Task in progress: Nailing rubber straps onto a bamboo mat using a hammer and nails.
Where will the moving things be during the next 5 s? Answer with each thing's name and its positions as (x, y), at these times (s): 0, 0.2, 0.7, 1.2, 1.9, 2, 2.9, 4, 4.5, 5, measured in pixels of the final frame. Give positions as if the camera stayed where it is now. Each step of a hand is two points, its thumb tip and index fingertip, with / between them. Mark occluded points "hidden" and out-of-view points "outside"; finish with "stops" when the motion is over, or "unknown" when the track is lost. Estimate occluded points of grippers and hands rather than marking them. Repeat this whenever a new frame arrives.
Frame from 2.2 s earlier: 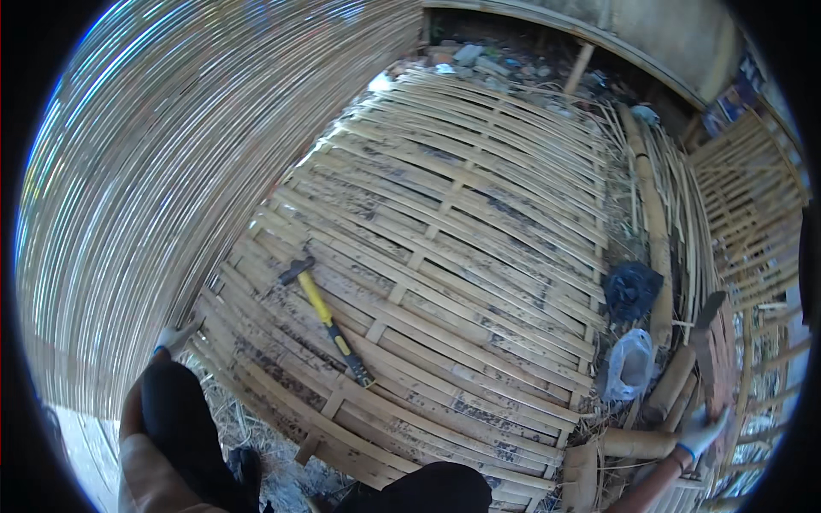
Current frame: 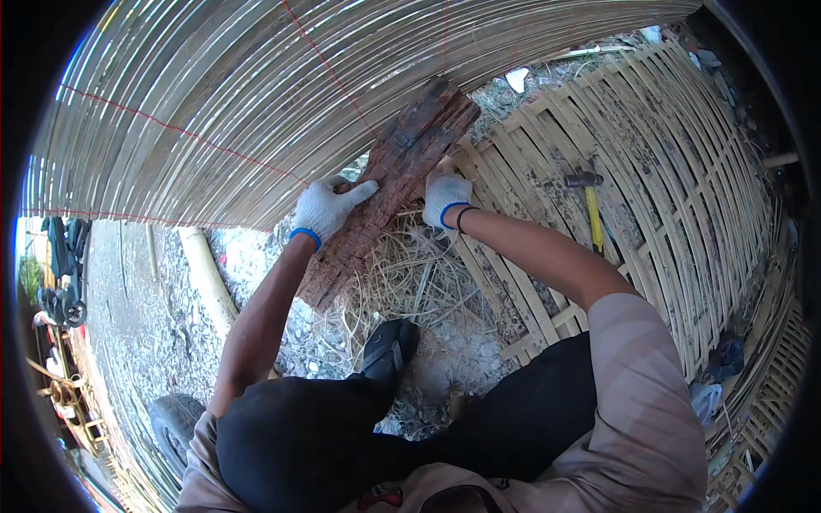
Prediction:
reddish-brown wooden plank: (382, 192) (377, 194) (372, 201) (358, 212) (347, 200) (353, 216) (385, 206) (390, 215) (396, 219) (408, 221)
woven bamboo mat: (635, 205) (635, 205) (635, 205) (630, 200) (622, 198) (626, 200) (626, 203) (626, 199) (636, 229) (636, 229)
left hand: (374, 188)/(349, 193) (369, 191)/(343, 197) (358, 202)/(332, 210) (344, 218)/(320, 223) (346, 194)/(321, 195) (367, 204)/(341, 201) (377, 246)/(358, 180) (382, 248)/(368, 184) (374, 242)/(374, 182) (421, 174)/(413, 152)
right hand: (429, 205)/(437, 181) (434, 204)/(441, 176) (453, 177)/(456, 143) (444, 158)/(450, 150) (436, 140)/(448, 134) (439, 136)/(451, 132) (451, 155)/(455, 132) (427, 156)/(433, 147) (435, 166)/(430, 145) (451, 218)/(473, 178)

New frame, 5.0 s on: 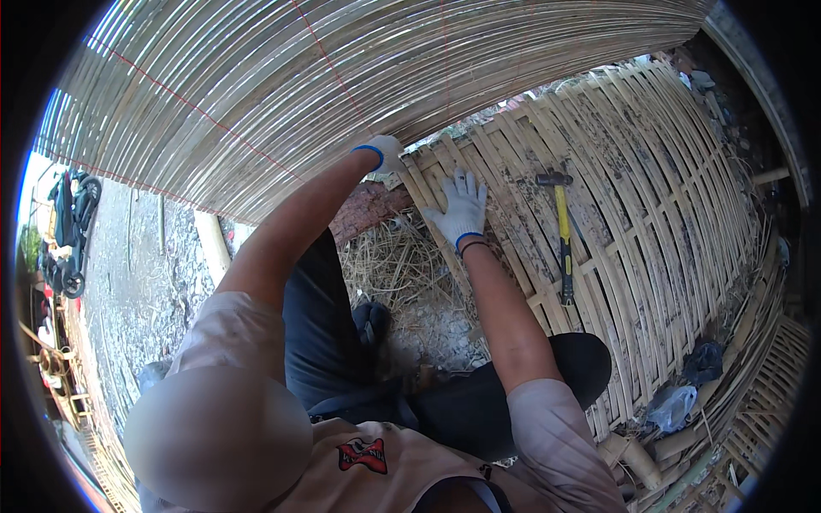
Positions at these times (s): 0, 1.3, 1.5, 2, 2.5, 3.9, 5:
clear plastic bag of nails: (671, 408) (671, 408) (679, 412) (677, 409) (638, 380) (577, 371) (594, 350)
left hand: (404, 170)/(399, 152) (390, 160)/(390, 153) (400, 158)/(400, 153) (402, 155)/(400, 151) (401, 154)/(400, 152) (613, 388)/(616, 391) (579, 324)/(581, 330)
right hand: (427, 209)/(450, 176) (655, 366)/(680, 379) (656, 404)/(660, 413) (695, 418)/(695, 416) (639, 406)/(639, 403) (565, 354)/(575, 346) (579, 348)/(591, 337)

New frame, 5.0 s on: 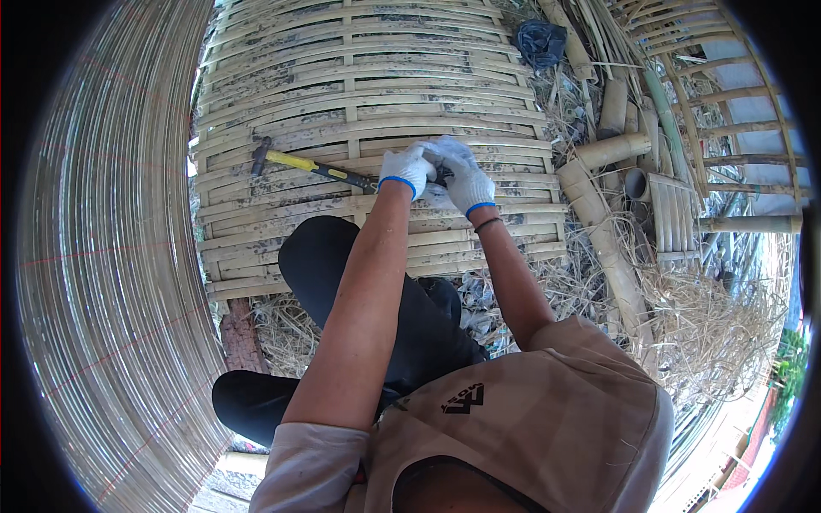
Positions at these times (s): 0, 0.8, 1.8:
left hand: (419, 168)/(428, 166) (410, 163)/(409, 163) (418, 157)/(419, 152)
right hand: (445, 176)/(440, 159) (434, 165)/(432, 160) (433, 160)/(432, 150)

